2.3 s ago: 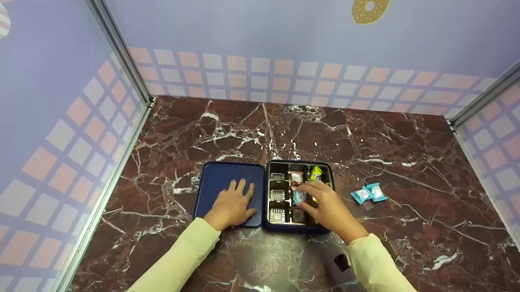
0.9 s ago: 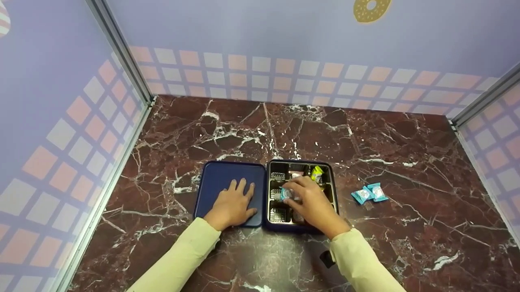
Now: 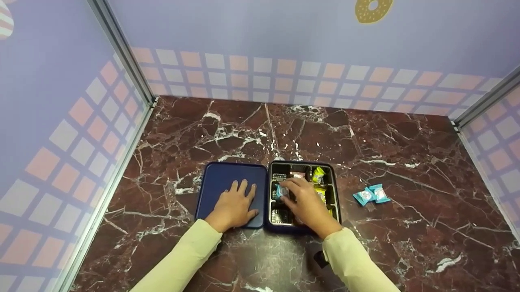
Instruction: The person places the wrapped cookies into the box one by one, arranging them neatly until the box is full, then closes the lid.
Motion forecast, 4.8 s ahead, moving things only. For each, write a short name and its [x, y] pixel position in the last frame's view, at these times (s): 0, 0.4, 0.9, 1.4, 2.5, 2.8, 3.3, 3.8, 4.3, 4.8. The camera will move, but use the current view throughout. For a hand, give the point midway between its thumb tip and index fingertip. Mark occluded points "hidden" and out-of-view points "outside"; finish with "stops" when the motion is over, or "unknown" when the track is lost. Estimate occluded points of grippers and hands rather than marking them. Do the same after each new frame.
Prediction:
right hand: [277, 187] [275, 188] [275, 189] [283, 187] [312, 185] [323, 185] [344, 187] [359, 195] [357, 197] [353, 201]

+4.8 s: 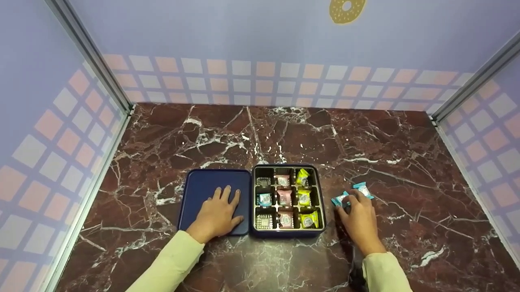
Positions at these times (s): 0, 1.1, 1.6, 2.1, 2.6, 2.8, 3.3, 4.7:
blue wrapped cookie: [341, 200] [341, 201] [342, 199] [336, 195] [302, 203] [280, 211] [263, 217] [265, 219]
right hand: [337, 201] [340, 200] [341, 199] [334, 195] [300, 204] [278, 212] [259, 217] [352, 188]

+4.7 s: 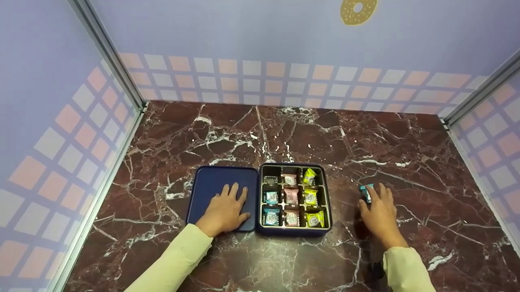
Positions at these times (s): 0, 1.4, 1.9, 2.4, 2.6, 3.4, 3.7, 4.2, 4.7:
blue wrapped cookie: [367, 193] [353, 197] [351, 197] [349, 192] [348, 191] [339, 185] [332, 182] [315, 178] [294, 175]
right hand: [359, 189] [349, 193] [348, 193] [347, 189] [347, 189] [337, 184] [331, 181] [314, 177] [292, 174]

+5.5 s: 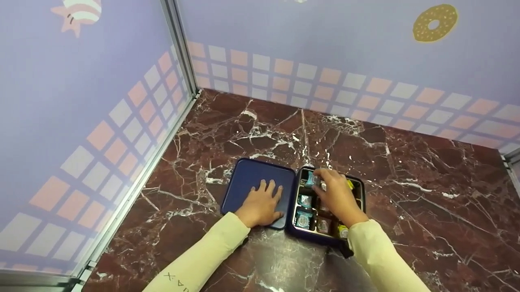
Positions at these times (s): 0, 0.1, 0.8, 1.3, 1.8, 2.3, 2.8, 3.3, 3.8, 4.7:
dark blue square lid: [258, 193] [258, 193] [258, 193] [258, 193] [258, 193] [252, 177] [312, 163] [341, 190] [330, 202] [331, 206]
left hand: [281, 196] [281, 196] [281, 197] [284, 206] [283, 212] [273, 178] [290, 163] [305, 198] [298, 210] [298, 214]
right hand: [310, 177] [309, 177] [314, 179] [340, 187] [348, 189] [351, 187] [335, 190] [365, 198] [349, 214] [351, 220]

